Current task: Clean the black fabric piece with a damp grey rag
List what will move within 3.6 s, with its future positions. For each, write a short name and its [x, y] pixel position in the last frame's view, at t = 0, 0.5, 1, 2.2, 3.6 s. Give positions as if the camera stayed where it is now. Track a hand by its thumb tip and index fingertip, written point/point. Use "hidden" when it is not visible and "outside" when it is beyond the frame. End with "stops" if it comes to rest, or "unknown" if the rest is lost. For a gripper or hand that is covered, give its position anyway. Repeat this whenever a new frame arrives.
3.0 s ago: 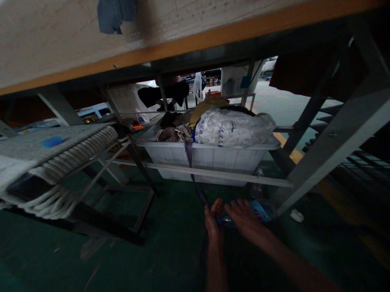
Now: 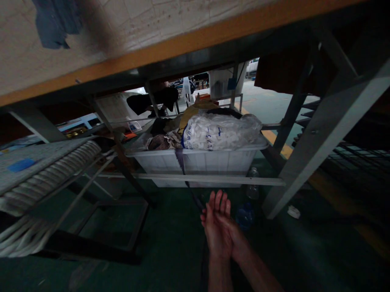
left hand: [211, 206]/[216, 196] [209, 211]/[213, 199] [205, 209]/[206, 197] [204, 206]/[207, 200] [180, 212]/[194, 192]

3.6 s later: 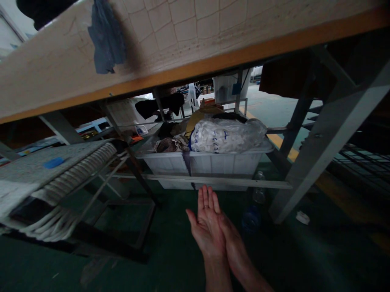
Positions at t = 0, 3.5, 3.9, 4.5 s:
left hand: [189, 207]/[201, 189] [173, 185]/[189, 166] [174, 184]/[191, 165] [164, 185]/[185, 163]
right hand: [220, 214]/[213, 205] [203, 188]/[203, 182] unknown

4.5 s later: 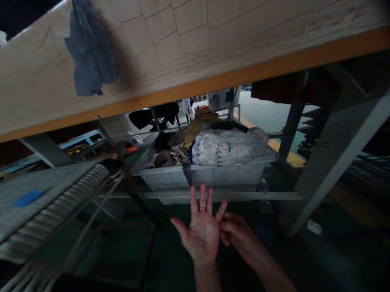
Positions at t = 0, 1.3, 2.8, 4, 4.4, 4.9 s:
left hand: [170, 220]/[192, 187] [226, 206]/[228, 202] [242, 230]/[232, 205] [223, 209]/[225, 200] [209, 209]/[206, 204] [190, 208]/[196, 202]
right hand: [218, 225]/[219, 230] [255, 198]/[228, 188] [272, 197]/[237, 183] [255, 201]/[227, 194] [229, 209]/[208, 205] [197, 233]/[189, 213]

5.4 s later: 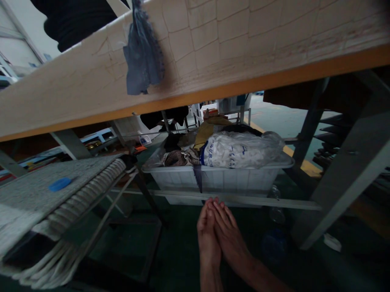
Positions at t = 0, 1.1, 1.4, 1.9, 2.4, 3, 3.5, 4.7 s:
blue plastic water bottle: [275, 246] [275, 246] [275, 246] [275, 246] [275, 246] [275, 246] [275, 246] [277, 237]
left hand: [211, 209]/[214, 203] [223, 212]/[223, 214] [235, 217]/[230, 197] [235, 219]/[244, 210] [208, 208]/[217, 196] [194, 216]/[206, 197] [221, 220]/[227, 210] [233, 220]/[243, 213]
right hand: [217, 229]/[206, 213] [224, 214]/[223, 215] [238, 193]/[239, 206] [233, 210]/[236, 215] [229, 196]/[226, 197] [220, 212]/[218, 201] [297, 237]/[292, 221] [281, 255]/[263, 228]

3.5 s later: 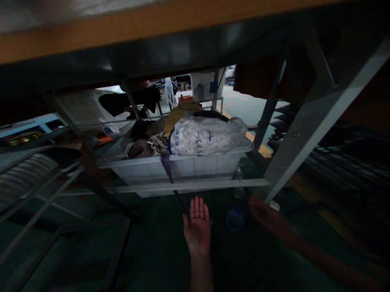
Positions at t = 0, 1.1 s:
left hand: [185, 211]/[192, 200] [198, 208]/[209, 200]
right hand: [250, 214]/[248, 200] [238, 231]/[225, 209]

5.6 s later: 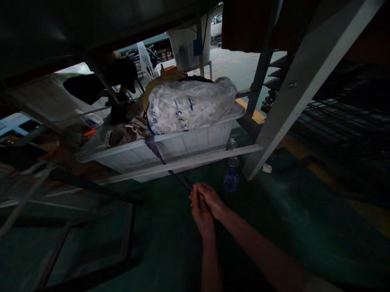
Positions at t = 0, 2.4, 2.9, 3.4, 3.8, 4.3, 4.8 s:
left hand: [205, 196]/[199, 187] [171, 194]/[180, 193] unknown
right hand: [198, 181]/[196, 186] [180, 222]/[174, 207] [182, 207]/[177, 190] [186, 202]/[179, 187] [186, 202]/[178, 188] [183, 203]/[175, 188] [186, 210]/[175, 199]

